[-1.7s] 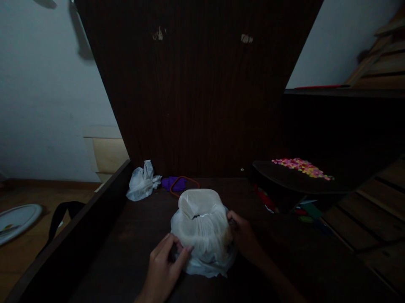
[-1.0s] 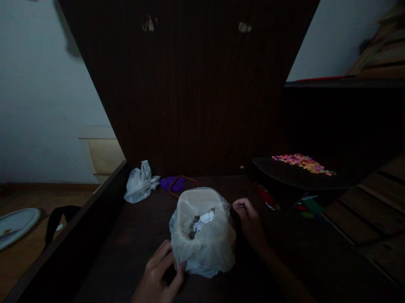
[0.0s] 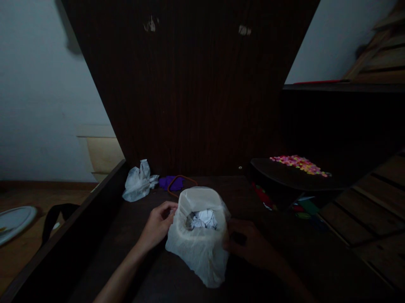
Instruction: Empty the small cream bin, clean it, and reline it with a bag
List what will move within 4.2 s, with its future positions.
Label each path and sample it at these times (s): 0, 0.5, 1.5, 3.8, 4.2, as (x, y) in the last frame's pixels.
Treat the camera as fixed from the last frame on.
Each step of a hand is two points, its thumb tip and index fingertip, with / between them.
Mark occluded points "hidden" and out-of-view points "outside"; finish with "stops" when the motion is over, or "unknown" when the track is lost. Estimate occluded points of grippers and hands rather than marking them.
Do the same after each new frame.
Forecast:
brown bin rim ring: (182, 185) (182, 185) (182, 185) (182, 185) (222, 175)
left hand: (181, 211)/(183, 210) (179, 210)/(179, 211) (180, 208)/(175, 215) (174, 214)/(178, 205) (165, 204)/(167, 196)
right hand: (223, 238)/(225, 241) (213, 190)/(208, 190) (210, 196)/(206, 198) (207, 192)/(204, 192) (229, 187)/(226, 188)

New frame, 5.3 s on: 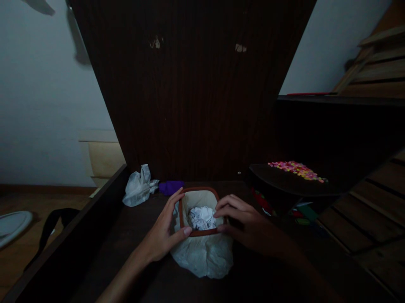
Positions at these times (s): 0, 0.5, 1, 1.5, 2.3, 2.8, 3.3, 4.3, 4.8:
small cream bin: (202, 225) (202, 225) (202, 225) (203, 225) (218, 196) (218, 185) (219, 183) stops
translucent white bin liner: (202, 252) (202, 252) (202, 252) (205, 251) (217, 206) (216, 192) stops
brown bin rim ring: (201, 211) (204, 208) (204, 208) (204, 212) (220, 180) (220, 170) stops
left hand: (190, 228)/(185, 195) (192, 229)/(186, 196) (191, 235)/(185, 199) (192, 249)/(176, 202) (210, 213)/(206, 185) (205, 197)/(201, 181) (182, 200)/(177, 192) (185, 232)/(191, 216) (195, 210)/(197, 196)
right hand: (217, 228)/(212, 221) (220, 230)/(208, 187) (222, 232)/(210, 189) (223, 254)/(214, 195) (216, 211)/(215, 197) (218, 196)/(218, 186) unknown

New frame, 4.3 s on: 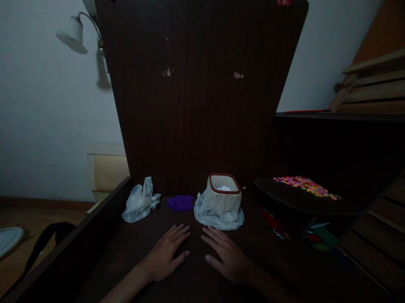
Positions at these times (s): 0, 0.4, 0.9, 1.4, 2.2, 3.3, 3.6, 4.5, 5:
left hand: (188, 255)/(194, 235) (199, 228)/(201, 212) (206, 208)/(213, 203) (208, 203)/(213, 201) (192, 227)/(200, 219) (183, 262)/(190, 236) (182, 265)/(191, 236) stops
right hand: (206, 260)/(199, 239) (210, 234)/(206, 226) (239, 207)/(237, 202) (231, 196)/(228, 196) (247, 210)/(245, 218) (207, 264)/(200, 238) stops

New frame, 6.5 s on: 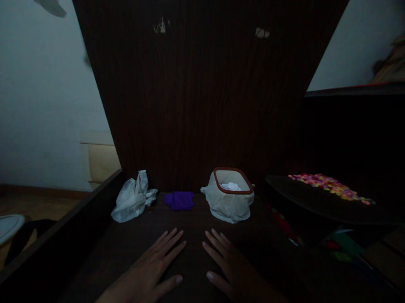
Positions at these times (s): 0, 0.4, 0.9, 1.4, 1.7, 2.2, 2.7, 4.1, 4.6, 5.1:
small cream bin: (231, 194) (231, 194) (231, 194) (231, 194) (231, 194) (231, 194) (231, 194) (227, 195) (229, 196) (227, 201)
translucent white bin liner: (229, 205) (229, 205) (229, 205) (229, 205) (229, 205) (229, 205) (229, 205) (220, 204) (222, 204) (220, 211)

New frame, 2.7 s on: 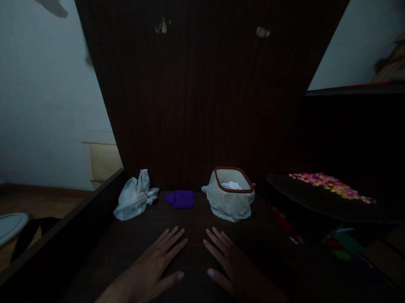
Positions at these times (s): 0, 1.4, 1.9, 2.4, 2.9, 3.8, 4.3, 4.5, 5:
small cream bin: (232, 193) (229, 194) (230, 194) (228, 199) (222, 219) (192, 244) (193, 242) (195, 242) (192, 245)
translucent white bin liner: (230, 204) (222, 202) (223, 203) (221, 209) (213, 234) (181, 272) (195, 273) (198, 272) (198, 277)
brown bin rim ring: (234, 179) (232, 179) (235, 180) (233, 184) (227, 205) (191, 232) stops
right hand: (210, 274)/(202, 243) (230, 198)/(225, 189) (228, 192)/(221, 191) (227, 198)/(219, 197) (220, 227)/(206, 225) (179, 281)/(157, 281) (186, 251)/(177, 236) (193, 241)/(190, 196) (196, 278)/(191, 196)

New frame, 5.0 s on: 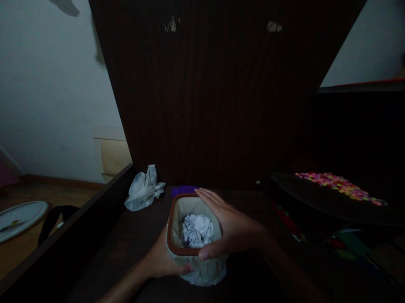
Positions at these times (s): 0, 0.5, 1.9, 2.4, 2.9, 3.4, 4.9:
translucent white bin liner: (202, 264) (201, 265) hidden (201, 273) stops
brown bin rim ring: (195, 224) (196, 223) (196, 223) (196, 221) (207, 207) (245, 190) hidden
right hand: (201, 263)/(196, 191) (207, 269)/(193, 195) (203, 268)/(194, 200) (203, 265)/(196, 201) (210, 247)/(205, 191) (248, 218)/(241, 175) (239, 259)/(219, 190)

